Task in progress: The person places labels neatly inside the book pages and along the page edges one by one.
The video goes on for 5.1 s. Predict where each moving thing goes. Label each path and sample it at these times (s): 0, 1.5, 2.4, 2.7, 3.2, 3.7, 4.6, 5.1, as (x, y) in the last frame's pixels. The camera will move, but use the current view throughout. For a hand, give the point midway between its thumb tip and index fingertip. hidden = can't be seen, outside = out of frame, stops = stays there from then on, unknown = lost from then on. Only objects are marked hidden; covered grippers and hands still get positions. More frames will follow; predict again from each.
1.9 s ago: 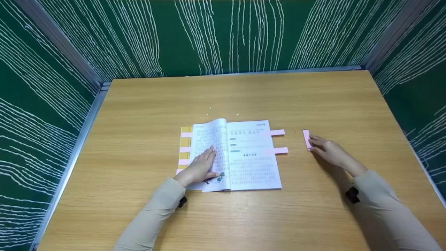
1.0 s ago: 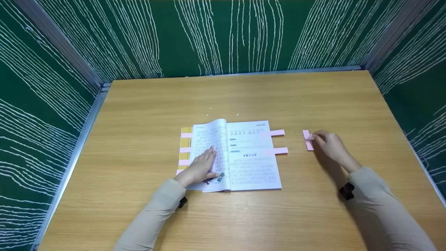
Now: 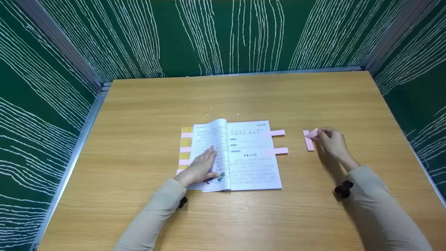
pink sticky label: (312, 133) (316, 132) (318, 131) (321, 130) (318, 129) (313, 129) (300, 132) (298, 138)
right hand: (327, 130) (333, 130) (338, 131) (340, 130) (336, 128) (332, 129) (324, 131) (318, 137)

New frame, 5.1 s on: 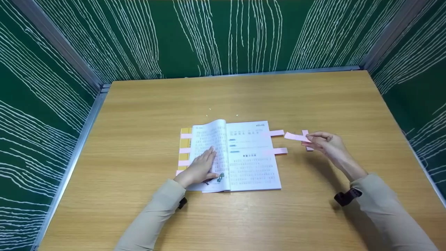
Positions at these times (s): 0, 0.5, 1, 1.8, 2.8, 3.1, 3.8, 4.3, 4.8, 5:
pink sticky label: (298, 137) (292, 144) (285, 156) (280, 167) stops
right hand: (317, 136) (311, 142) (301, 151) (296, 161) (296, 164) (296, 163) (299, 157) (288, 166) (283, 174) (283, 176)

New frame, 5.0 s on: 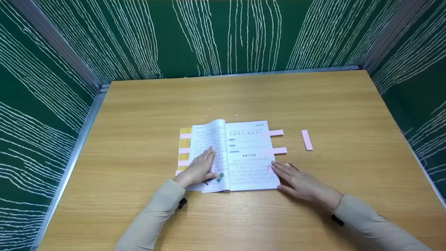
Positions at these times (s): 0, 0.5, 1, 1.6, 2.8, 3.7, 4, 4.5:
right hand: (283, 175) (282, 177) (278, 178) (277, 178) (282, 179) (280, 172) (275, 165) (264, 151)

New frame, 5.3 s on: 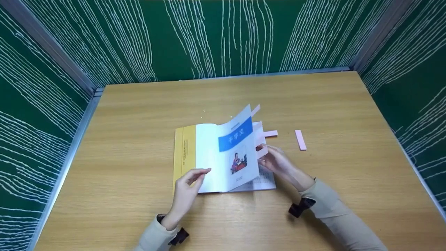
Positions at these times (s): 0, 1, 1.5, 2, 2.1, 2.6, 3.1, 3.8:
paperback book with yellow illustrated cover: (226, 155) (226, 156) (226, 155) (234, 153) (238, 153) (243, 151) (245, 151) hidden
left hand: (217, 172) (197, 191) (201, 188) (216, 181) (221, 179) (248, 178) (251, 180) unknown
right hand: (269, 145) (283, 146) (284, 146) (284, 146) (285, 146) (286, 148) (291, 152) unknown

